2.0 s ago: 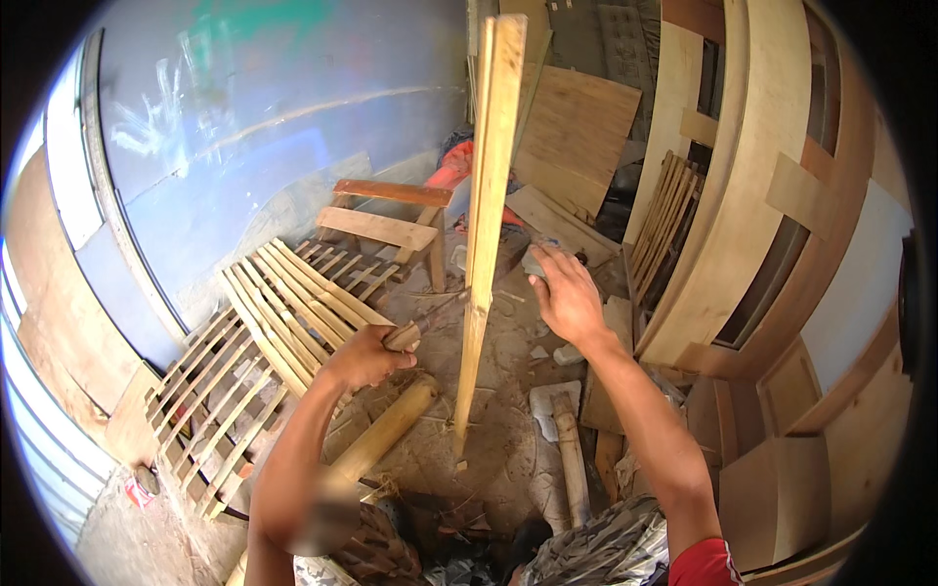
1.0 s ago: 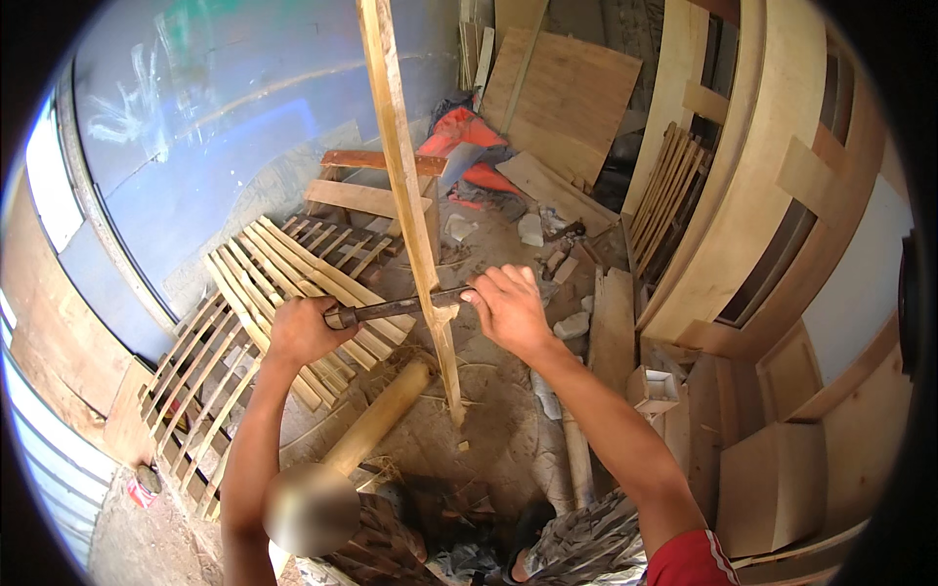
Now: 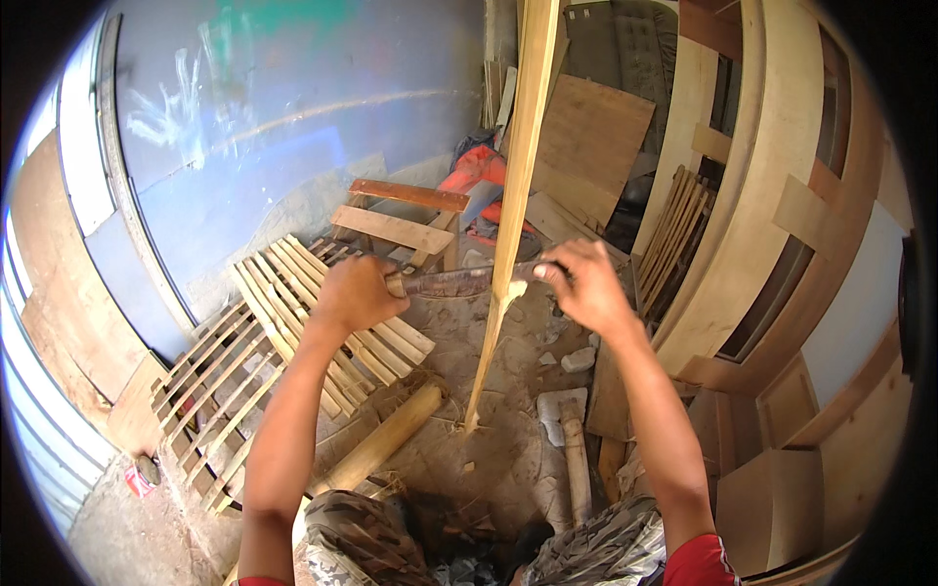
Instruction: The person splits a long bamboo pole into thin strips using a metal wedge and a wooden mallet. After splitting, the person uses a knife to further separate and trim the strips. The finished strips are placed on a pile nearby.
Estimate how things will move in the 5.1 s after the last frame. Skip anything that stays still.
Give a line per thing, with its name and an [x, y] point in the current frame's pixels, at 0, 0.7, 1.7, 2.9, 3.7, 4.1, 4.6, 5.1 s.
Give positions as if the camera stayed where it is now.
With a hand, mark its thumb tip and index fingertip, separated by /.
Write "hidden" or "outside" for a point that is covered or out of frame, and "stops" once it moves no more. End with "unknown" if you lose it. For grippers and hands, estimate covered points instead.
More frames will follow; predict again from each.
long split bamboo strip: [506, 256] [523, 268] [482, 294] [447, 294] [458, 264] [478, 267] [496, 272] [474, 280]
long metal knife: [457, 281] [470, 287] [443, 334] [418, 326] [410, 276] [440, 303] [450, 309] [452, 293]
left hand: [402, 300]/[387, 288] [419, 315]/[408, 296] [403, 363]/[389, 352] [359, 332]/[346, 325] [351, 303]/[344, 290] [396, 327]/[384, 313] [405, 328]/[392, 315] [399, 323]/[384, 317]
right hand: [542, 268]/[548, 263] [556, 270]/[560, 273] [504, 317]/[515, 314] [477, 322]/[484, 319] [491, 278]/[498, 276] [501, 303]/[509, 298] [513, 305]/[525, 299] [572, 405]/[588, 394]

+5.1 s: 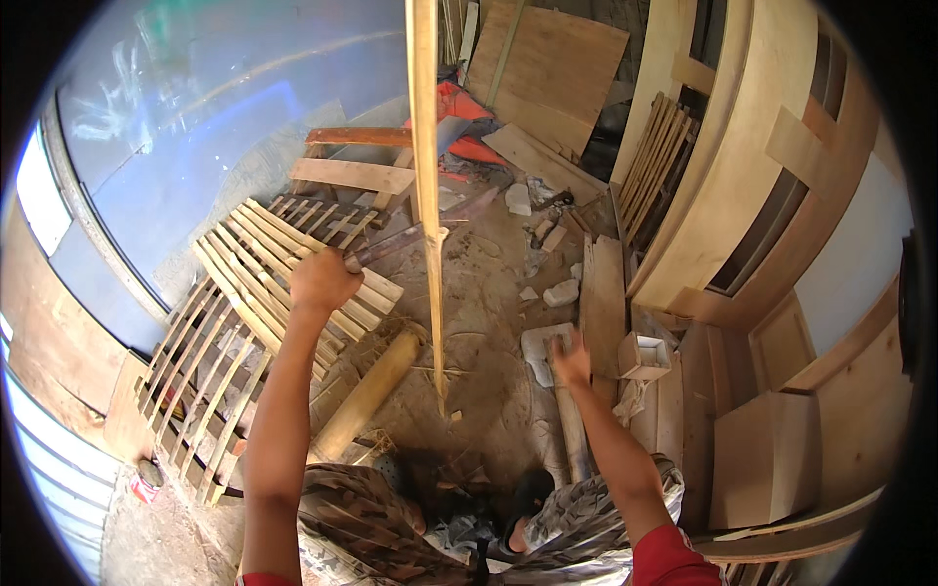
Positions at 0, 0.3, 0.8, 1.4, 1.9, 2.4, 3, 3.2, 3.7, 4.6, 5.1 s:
long split bamboo strip: [431, 220] [414, 229] [423, 219] [429, 213] [427, 214] [398, 213] [388, 219] [389, 219] [405, 224] [398, 233] [385, 238]
long metal knife: [407, 236] [397, 238] [405, 240] [405, 247] [396, 257] [379, 249] [367, 265] [368, 271] [378, 276] [371, 292] [359, 291]
thick wooden club: [572, 425] [572, 425] [558, 384] [527, 235] [522, 236] [458, 305] [485, 264] [591, 152] [592, 161] [537, 225] [525, 253]
left hand: [353, 277]/[338, 272] [344, 283]/[328, 277] [355, 284]/[338, 279] [378, 296]/[356, 287] [378, 299]/[357, 300] [353, 298]/[339, 300] [331, 315]/[320, 316] [327, 324]/[319, 323] [327, 327]/[320, 324] [308, 339]/[302, 339] [300, 332]/[294, 330]
right hand: [552, 346]/[569, 333] [550, 459]/[581, 442] [550, 452]/[576, 439] [522, 346]/[548, 317] [550, 355]/[572, 311] [539, 378]/[556, 341] [537, 359]/[549, 311] [548, 314]/[568, 278] [558, 329]/[579, 285] [559, 354]/[572, 316] [556, 364]/[570, 319]

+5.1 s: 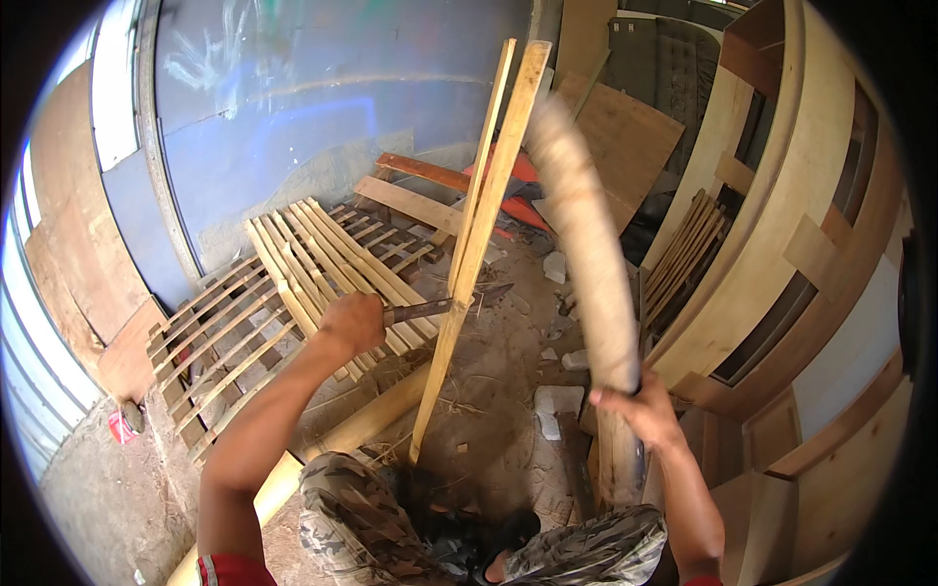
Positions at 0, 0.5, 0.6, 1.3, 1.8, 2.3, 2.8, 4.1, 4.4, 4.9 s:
long split bamboo strip: [469, 270] [477, 272] [493, 262] [530, 247] [501, 248] [507, 243] [454, 237] [495, 241] [490, 240] [504, 249]
long metal knife: [434, 308] [441, 311] [456, 308] [492, 294] [462, 292] [466, 288] [430, 274] [458, 284] [451, 280] [465, 290]
thick wooden club: [605, 300] [552, 370] [573, 357] [659, 272] [562, 352] [593, 272] [575, 365] [552, 353] [630, 240] [589, 315]
left hand: [372, 328]/[365, 325] [382, 327]/[374, 323] [395, 324]/[386, 319] [435, 317]/[425, 309] [419, 316]/[409, 311] [421, 310]/[412, 306] [394, 297]/[390, 295] [414, 301]/[413, 299] [408, 298]/[403, 295] [418, 301]/[414, 297]
right hand: [594, 397]/[607, 368] [561, 441]/[572, 418] [570, 434]/[581, 412] [615, 365]/[637, 345] [559, 416]/[574, 399] [584, 362]/[605, 338] [574, 425]/[589, 418] [559, 400]/[579, 377] [599, 334]/[624, 314] [583, 365]/[601, 347]

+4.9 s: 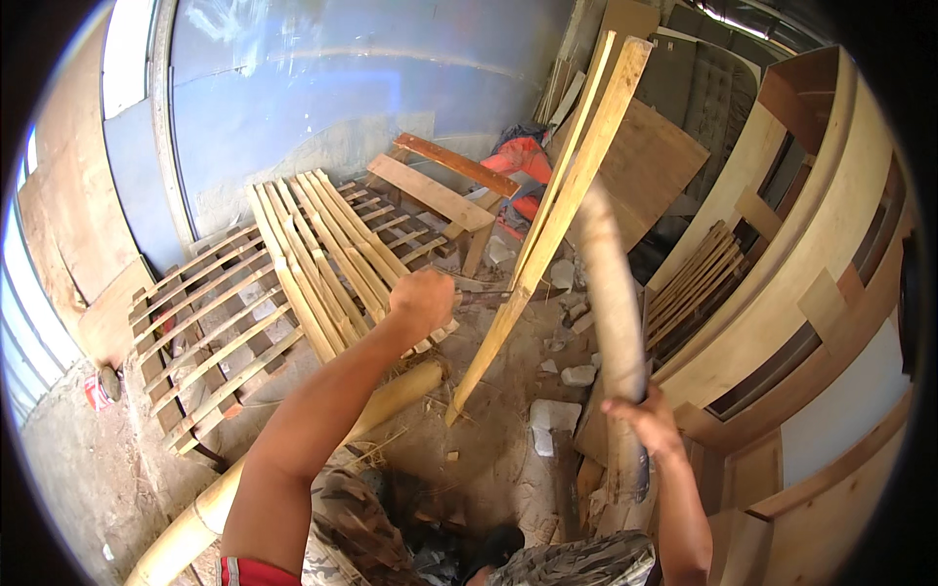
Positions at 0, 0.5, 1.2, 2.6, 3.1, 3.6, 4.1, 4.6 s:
long split bamboo strip: [538, 256] [544, 265] [556, 274] [562, 281] [544, 273] [489, 269] [548, 280] [545, 269]
long metal knife: [488, 296] [494, 296] [506, 305] [505, 315] [486, 317] [451, 317] [500, 321] [491, 332]
thick wooden club: [621, 344] [590, 373] [651, 330] [683, 331] [709, 315] [667, 309] [639, 374] [580, 410]
left hand: [434, 302]/[430, 297] [445, 310]/[442, 305] [455, 314]/[454, 307] [459, 320]/[459, 318] [438, 324]/[437, 320] [399, 334]/[391, 330] [449, 339]/[438, 329] [444, 351]/[432, 341]
right hand: [611, 398]/[627, 377] [586, 436]/[601, 415] [629, 402]/[642, 383] [600, 413]/[614, 405] [625, 392]/[639, 380] [623, 395]/[631, 375] [607, 442]/[617, 429] [579, 467]/[595, 448]

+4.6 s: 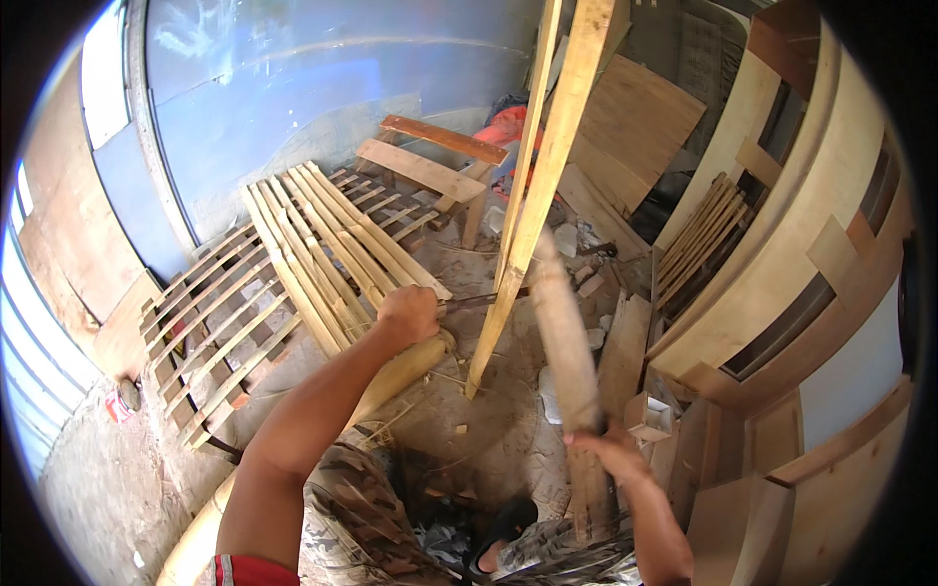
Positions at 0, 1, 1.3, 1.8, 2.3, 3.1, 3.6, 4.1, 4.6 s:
long split bamboo strip: [528, 231] [523, 234] [511, 227] [506, 228] [534, 228] [550, 230] [529, 228] [542, 236] [543, 230]
long metal knife: [479, 300] [480, 287] [466, 287] [462, 292] [481, 290] [489, 294] [478, 295] stops
thick wooden club: [573, 374] [652, 275] [556, 376] [534, 390] [728, 225] [581, 370] [697, 249] [693, 232] [682, 239]
left hand: [433, 323]/[421, 314] [431, 305]/[426, 295] [423, 308]/[415, 301] [419, 314]/[410, 307] [443, 318]/[433, 311] [452, 316]/[443, 310] [431, 322]/[422, 315] [438, 326]/[432, 319] [443, 320]/[435, 314]
right hand: [573, 434]/[594, 413] [584, 383]/[611, 360] [557, 446]/[579, 416] [534, 468]/[530, 449] [643, 324]/[654, 312] [579, 416]/[593, 398] [599, 372]/[612, 355] [613, 348]/[629, 335] [631, 354]/[640, 345]

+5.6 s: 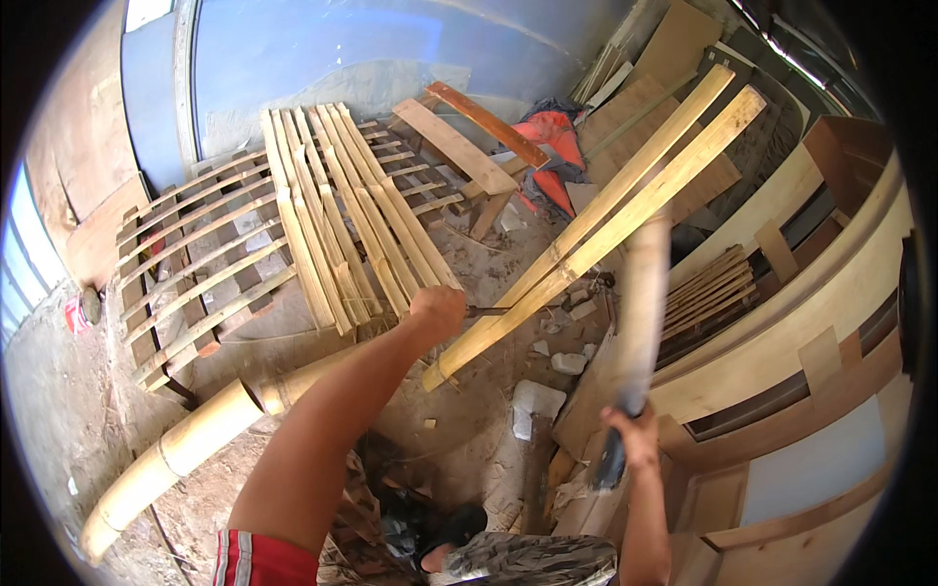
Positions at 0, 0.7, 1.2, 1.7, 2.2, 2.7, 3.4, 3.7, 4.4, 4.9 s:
long split bamboo strip: [586, 248] [585, 247] [567, 246] [568, 251] [573, 260] [588, 286] [592, 279] [612, 306] [616, 299] [574, 269]
long metal knife: [492, 311] [484, 315] [473, 319] [462, 332] [460, 341] [468, 346] [486, 355] [486, 378] [491, 375] [474, 364]
thick wooden club: [638, 340] [694, 302] [607, 356] [551, 398] [532, 403] [521, 407] [580, 417] [568, 437] [569, 430] [679, 352]
left hand: [454, 321]/[447, 313] [442, 330]/[437, 329] [430, 333]/[426, 329] [424, 345]/[421, 340] [424, 348]/[420, 345] [435, 354]/[435, 349] [451, 371]/[442, 364] [454, 389]/[444, 382] [454, 393]/[448, 386] [438, 384]/[435, 375]
right hand: [608, 411]/[622, 398] [619, 394]/[629, 387] [578, 418]/[597, 402] [538, 444]/[552, 429] [528, 461]/[538, 448] [510, 468]/[521, 459] [543, 481]/[560, 473] [538, 482]/[555, 473] [547, 466]/[568, 449] [587, 429]/[601, 419]

